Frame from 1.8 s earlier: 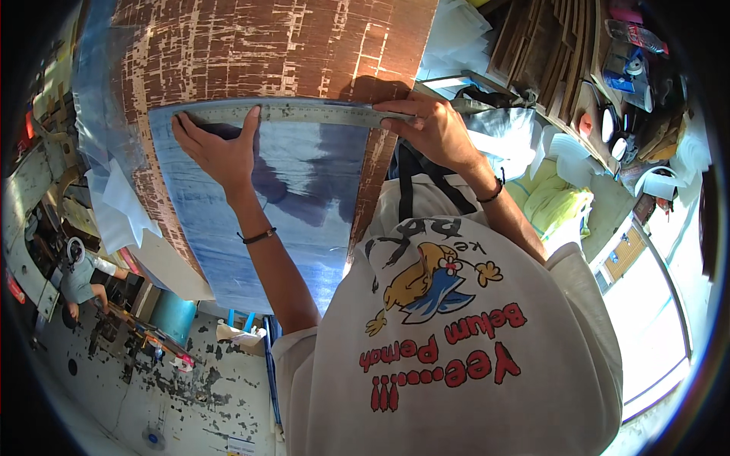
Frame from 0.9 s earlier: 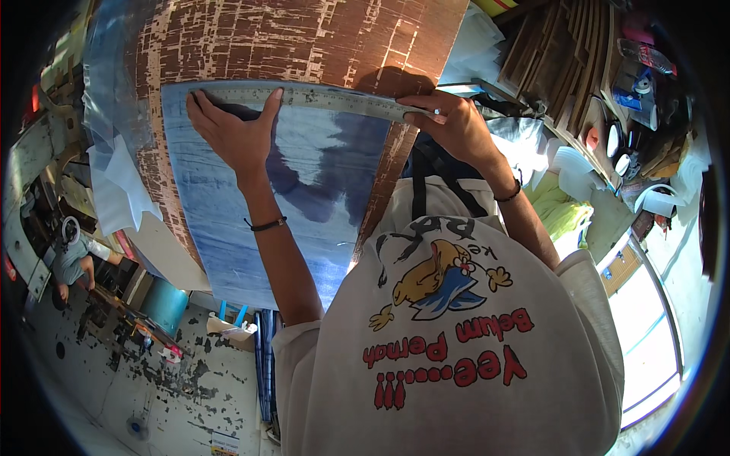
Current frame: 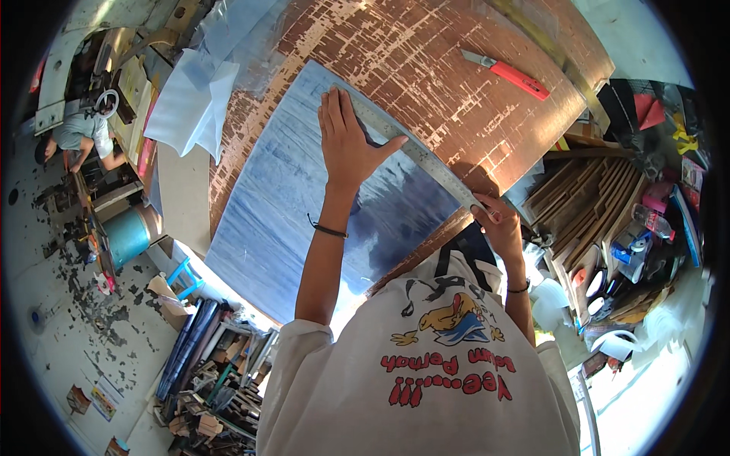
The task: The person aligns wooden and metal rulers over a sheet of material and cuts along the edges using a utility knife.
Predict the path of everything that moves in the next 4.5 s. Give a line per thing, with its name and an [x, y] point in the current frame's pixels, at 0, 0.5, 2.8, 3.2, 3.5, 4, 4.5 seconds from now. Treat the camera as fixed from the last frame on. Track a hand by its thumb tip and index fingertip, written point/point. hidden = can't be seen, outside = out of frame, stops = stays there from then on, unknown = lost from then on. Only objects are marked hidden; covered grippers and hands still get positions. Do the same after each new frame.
silver metal ruler: [433, 166] [428, 166] [375, 127] [379, 131] [376, 136] [398, 157] [422, 170]
red utility knife: [508, 73] [508, 73] [350, 61] [360, 49] [400, 35] [464, 94] [469, 74]
left hand: [403, 138]/[344, 92] [411, 142]/[350, 99] [421, 151]/[366, 105] [423, 152]/[368, 102] [420, 150]/[366, 103] [422, 143]/[359, 96] [413, 138]/[353, 97]
right hand: [473, 208]/[475, 196] [481, 215]/[484, 201] [379, 55]/[344, 59] [391, 37]/[358, 44] [426, 38]/[400, 28] [472, 98]/[467, 77] [485, 184]/[497, 155]

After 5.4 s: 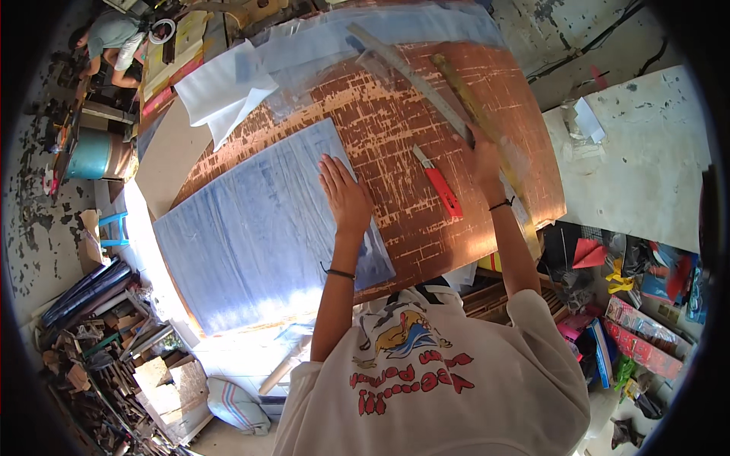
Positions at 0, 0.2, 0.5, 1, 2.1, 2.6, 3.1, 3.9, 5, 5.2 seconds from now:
silver metal ruler: [445, 108] [427, 98] [397, 78] [388, 75] [388, 75] [388, 75] [388, 75] [396, 92] [383, 114] [383, 114]
blue glossy plastic sheet: [268, 228] [262, 238] [260, 248] [255, 260] [251, 264] [247, 252] [246, 247] [238, 251] stops
yellow-brown straightedge ruler: [496, 137] [496, 137] [496, 137] [496, 137] [497, 124] [498, 127] [494, 141] [492, 167] [302, 264] [300, 264]
left hand: [360, 179]/[333, 159] [362, 192]/[336, 171] [366, 200]/[343, 180] [345, 272]/[309, 269] [249, 333]/[267, 339] [252, 323]/[267, 327] [256, 330]/[263, 329] [427, 109]/[429, 91] [256, 240]/[216, 231] [279, 241]/[231, 222]
right hand: [459, 136]/[471, 122] [442, 125]/[451, 109] [419, 89]/[422, 74] [337, 176]/[332, 155] [526, 202]/[544, 187] [522, 202]/[532, 201] [524, 208]/[526, 210] [511, 243]/[523, 247] [377, 296]/[395, 285] [369, 300]/[385, 285]

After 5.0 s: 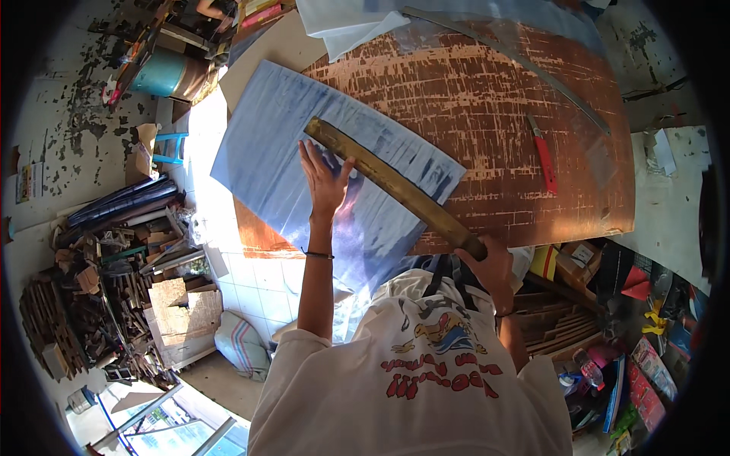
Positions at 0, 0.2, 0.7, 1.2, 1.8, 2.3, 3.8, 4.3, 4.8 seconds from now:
yellow-brown straightedge ruler: [401, 189] [392, 191] [391, 166] [389, 159] [396, 162] [416, 171] [400, 174] [400, 175] [402, 161]
left hand: [352, 157]/[309, 138] [373, 167]/[327, 134] [378, 161]/[329, 125] [380, 164]/[326, 127] [380, 167]/[329, 127] [371, 161]/[326, 124] unknown
right hand: [460, 249]/[478, 244] [449, 252]/[468, 241] [457, 245]/[470, 225] [458, 248]/[471, 228] [456, 248]/[471, 228] [456, 243]/[470, 221] stops

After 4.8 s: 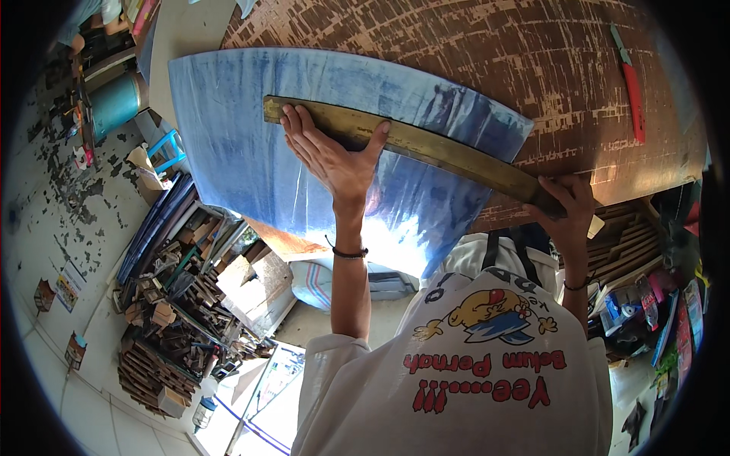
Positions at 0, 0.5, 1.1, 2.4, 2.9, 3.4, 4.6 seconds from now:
yellow-brown straightedge ruler: [431, 147] [431, 154] [426, 144] [444, 152] [445, 151] stops
right hand: [529, 208]/[542, 178] [530, 210]/[542, 180] [530, 207]/[542, 179] [527, 208]/[539, 180] [528, 206]/[540, 176] [530, 204]/[541, 173] [498, 201]/[496, 172]

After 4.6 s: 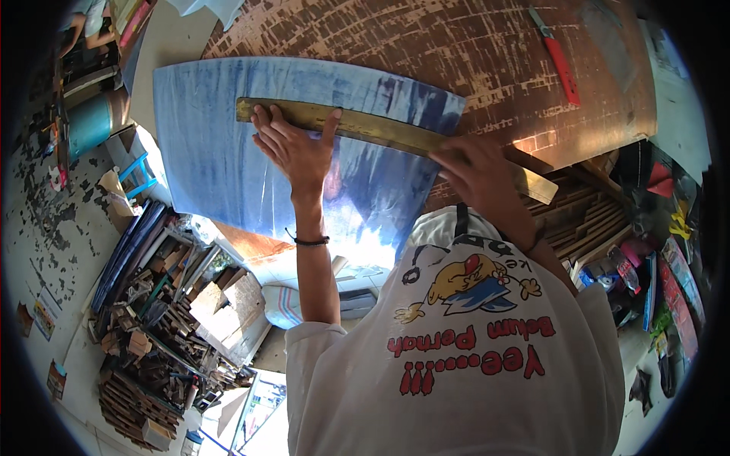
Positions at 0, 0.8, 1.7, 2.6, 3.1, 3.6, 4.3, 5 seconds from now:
red utility knife: [557, 57] [557, 57] [557, 57] [310, 90] hidden hidden hidden hidden
yellow-brown straightedge ruler: [399, 136] [405, 135] [406, 138] [398, 130] [397, 126] [418, 130] [422, 136] [424, 138]
left hand: [341, 114]/[271, 106] [387, 128]/[294, 111] [411, 141]/[312, 112] [412, 132]/[317, 104] [411, 130]/[313, 100] [411, 130]/[322, 96] [408, 129]/[312, 102] [405, 130]/[309, 106]
right hand: [449, 177]/[442, 149] [441, 180]/[423, 149] [519, 68]/[527, 41] [320, 90]/[304, 72] [310, 102]/[288, 88] [321, 107]/[293, 87] [456, 144]/[428, 118] [455, 142]/[425, 109]

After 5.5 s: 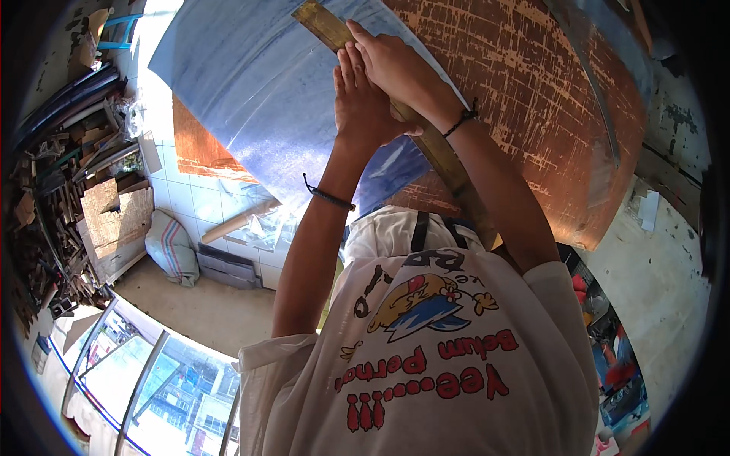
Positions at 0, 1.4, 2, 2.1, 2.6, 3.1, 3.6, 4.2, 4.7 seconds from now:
right hand: [361, 51]/[354, 22] [477, 192]/[467, 160] [466, 181]/[462, 147] [464, 179]/[459, 145] [372, 54]/[365, 25] [360, 50]/[354, 23] [410, 95]/[401, 65] [458, 159]/[448, 129] [481, 192]/[469, 160]

